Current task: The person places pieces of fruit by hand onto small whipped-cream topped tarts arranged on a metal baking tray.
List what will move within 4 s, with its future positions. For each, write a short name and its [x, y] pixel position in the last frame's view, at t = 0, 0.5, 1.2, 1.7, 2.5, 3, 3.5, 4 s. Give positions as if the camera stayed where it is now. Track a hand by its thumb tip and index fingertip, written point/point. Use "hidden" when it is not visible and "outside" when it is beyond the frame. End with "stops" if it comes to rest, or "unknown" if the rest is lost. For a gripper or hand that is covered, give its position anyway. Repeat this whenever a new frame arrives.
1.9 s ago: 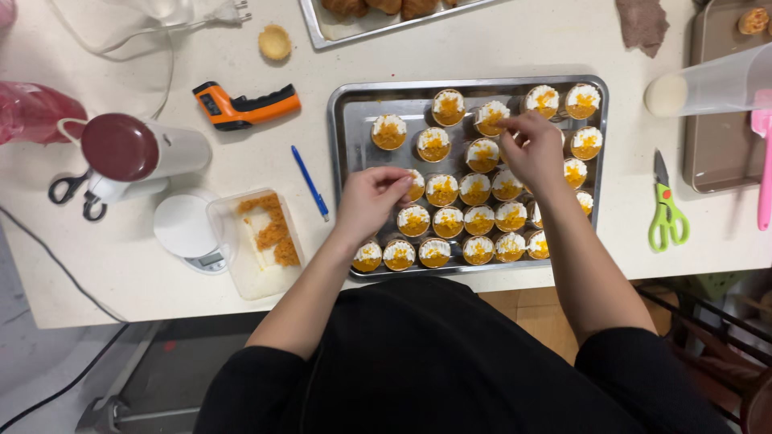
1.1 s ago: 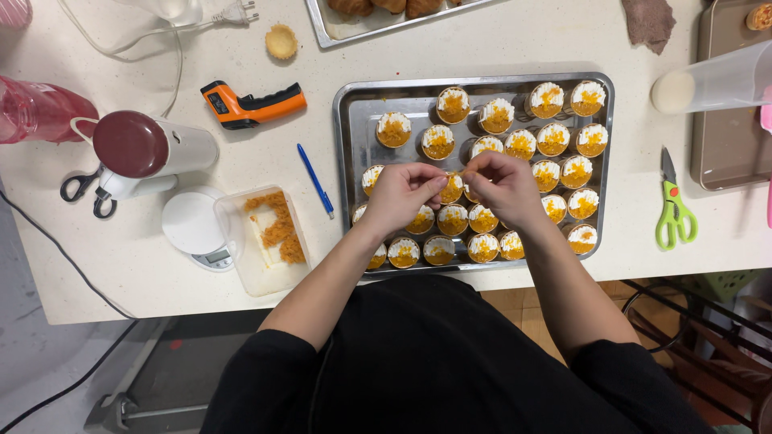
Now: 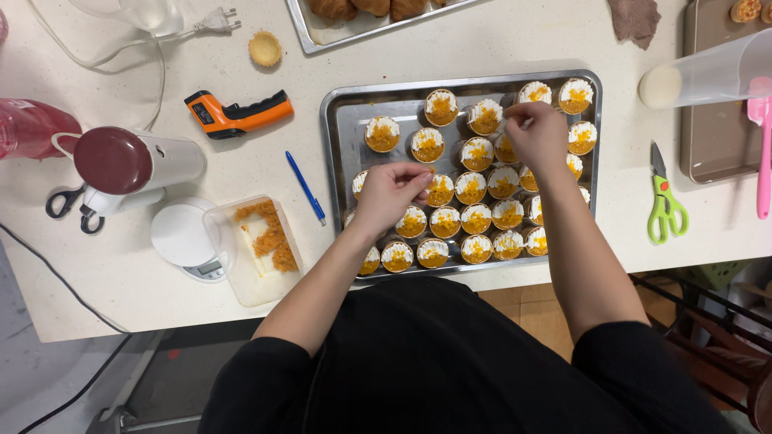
pinch of shredded orange fruit: [431, 172] [448, 170] [434, 175] [436, 176] [511, 209] [568, 178] [570, 113] [544, 84]
left hand: [430, 177]/[434, 172] [444, 177]/[449, 172] [434, 178]/[438, 175] [435, 180]/[438, 176] [503, 209]/[507, 200] [563, 181]/[566, 171] [566, 115]/[565, 102] [537, 86]/[542, 68]
right hand: [511, 119]/[507, 112] [453, 174]/[452, 168] [499, 123]/[504, 121] [522, 123]/[515, 117] [521, 213]/[514, 211] [567, 187]/[562, 190] [573, 113]/[567, 118] [549, 91]/[549, 88]

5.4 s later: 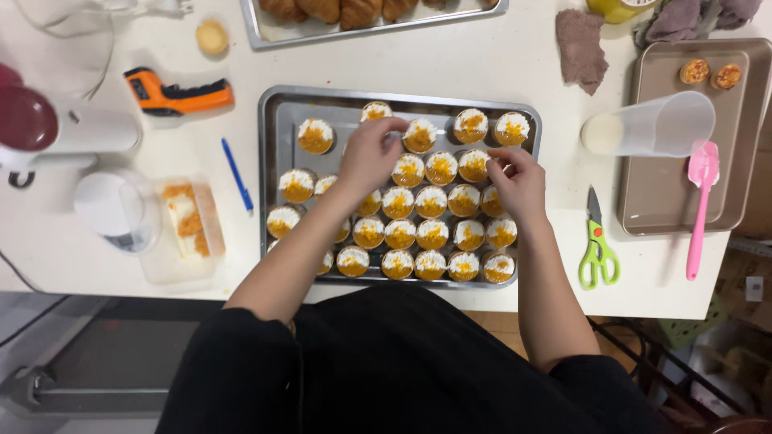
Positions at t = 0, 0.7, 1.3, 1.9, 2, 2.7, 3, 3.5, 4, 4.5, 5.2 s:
pinch of shredded orange fruit: [492, 154] [483, 127] [464, 124] [487, 190] [480, 216] [498, 243] [495, 245] [491, 225] [487, 218] [480, 187] [476, 170]
left hand: [398, 137]/[406, 125] [295, 226]/[298, 211] [304, 221]/[306, 206] [440, 227]/[443, 213] [465, 235]/[469, 224] [493, 253]/[488, 248] [490, 257]/[483, 247] [486, 235]/[482, 228] [482, 231]/[478, 220] [474, 196]/[469, 191] [472, 175]/[469, 171]
right hand: [490, 163]/[491, 154] [484, 130]/[488, 125] [468, 127]/[472, 123] [494, 194]/[492, 198] [491, 213]/[489, 216] [500, 245]/[506, 247] [497, 247]/[503, 248] [494, 229]/[501, 230] [487, 222]/[493, 222] [486, 195]/[491, 195] [479, 175]/[483, 177]

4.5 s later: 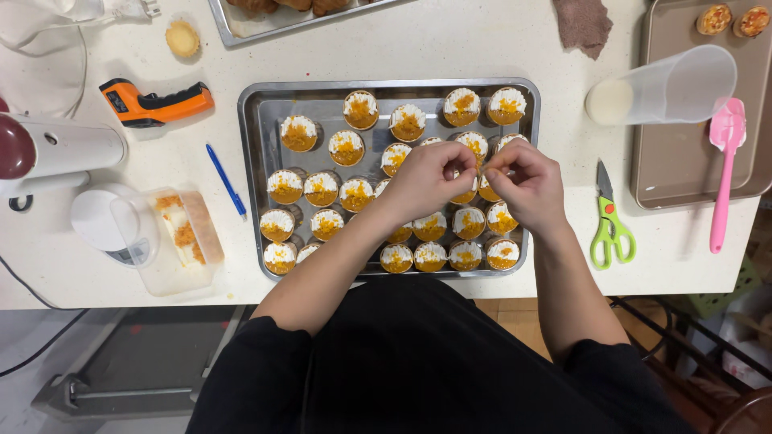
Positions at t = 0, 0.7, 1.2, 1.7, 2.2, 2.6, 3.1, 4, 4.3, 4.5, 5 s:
pinch of shredded orange fruit: [480, 166] [476, 148] [473, 132] [462, 104] [452, 100] stops
pinch of shredded orange fruit: hidden hidden hidden hidden hidden hidden hidden [220, 257] [329, 230] [411, 204] [460, 137]
left hand: [474, 176]/[469, 171] [471, 154]/[468, 150] [458, 133]/[456, 133] [452, 113]/[450, 112] [420, 123]/[426, 110] [288, 216]/[284, 204] [177, 209]/[172, 202] [212, 267]/[225, 257] [314, 245]/[322, 233] [404, 211]/[405, 205] [453, 135]/[460, 146]
right hand: [488, 175]/[494, 174] [480, 154]/[484, 154] [482, 137]/[486, 142] [469, 113]/[473, 113] [479, 120]/[470, 107] [405, 175]/[402, 164] [230, 282]/[226, 273] [226, 274]/[223, 257] [337, 240]/[338, 237] [414, 212]/[414, 211] [470, 134]/[467, 139]

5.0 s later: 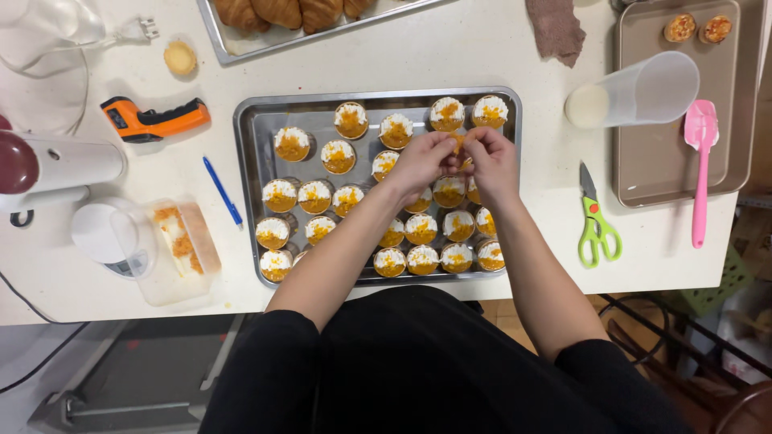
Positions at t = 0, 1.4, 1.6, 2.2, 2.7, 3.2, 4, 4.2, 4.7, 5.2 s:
pinch of shredded orange fruit: [460, 141] [446, 119] [444, 123] [440, 123] [441, 122] [439, 122] [452, 127] [448, 128] [430, 123] [425, 126]
left hand: [452, 139]/[459, 149] [434, 123]/[434, 124] [435, 123]/[434, 123] [434, 125]/[433, 127] [426, 125]/[425, 126] [425, 126]/[425, 125] [447, 134]/[447, 132] [437, 130]/[436, 128] [425, 130]/[424, 129] [423, 131]/[423, 131]
right hand: [469, 138]/[467, 142] [460, 116]/[460, 121] [456, 122]/[457, 120] [444, 123]/[445, 125] [451, 126]/[455, 131] [456, 123]/[464, 119] [455, 132]/[454, 137] [460, 128]/[459, 134] [459, 118]/[465, 116] [465, 121]/[462, 108]

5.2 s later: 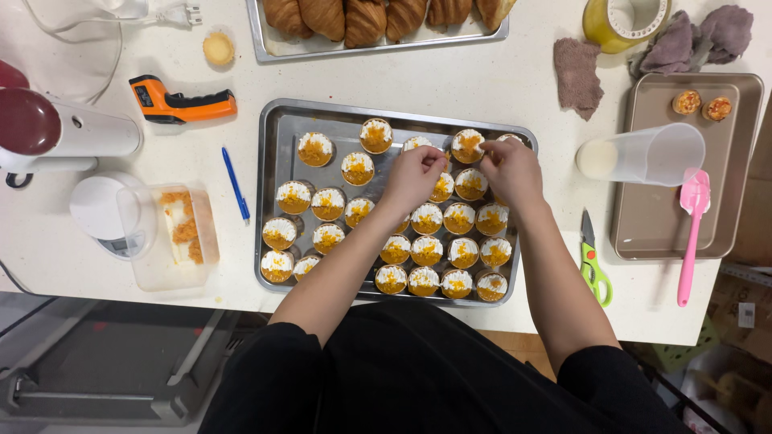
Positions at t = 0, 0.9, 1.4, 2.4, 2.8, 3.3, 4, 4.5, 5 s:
left hand: [444, 161]/[443, 161] [153, 241]/[146, 231] [147, 230]/[138, 201] outside outside outside outside [101, 235]/[77, 209] [123, 223]/[125, 210]
right hand: [484, 159]/[482, 146] [345, 258]/[344, 264] [215, 281]/[182, 246] outside outside outside [170, 201]/[181, 201] [133, 234]/[141, 226] [135, 220]/[146, 217]

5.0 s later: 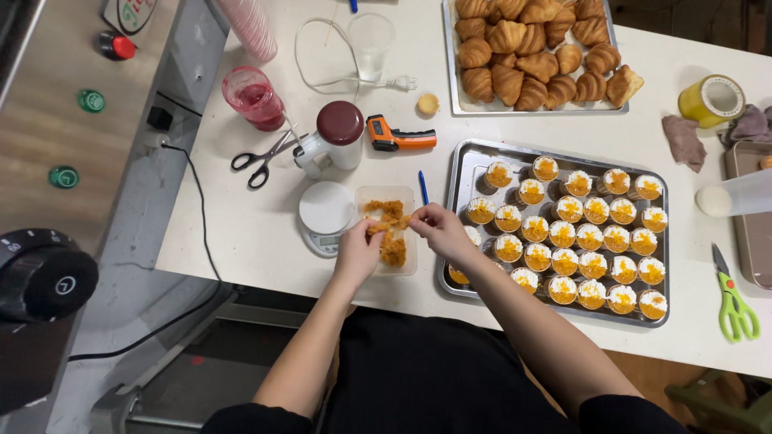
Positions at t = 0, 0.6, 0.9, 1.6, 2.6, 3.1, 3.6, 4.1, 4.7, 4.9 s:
pinch of shredded orange fruit: [391, 224] [425, 231] [517, 237] [636, 200] [657, 193] [656, 199] stops
left hand: [381, 233]/[378, 226] [423, 234]/[425, 231] [515, 244]/[516, 244] [635, 199]/[635, 199] [652, 196]/[648, 198] [646, 195]/[650, 201] [640, 195]/[634, 195] [640, 193]/[634, 195] [641, 203]/[633, 203] [646, 196]/[639, 198]
right hand: [409, 223]/[410, 224] [432, 233]/[433, 236] [520, 244]/[520, 248] [679, 209]/[674, 211] [665, 198]/[655, 200] [666, 193]/[660, 197] [656, 195]/[654, 198] stops

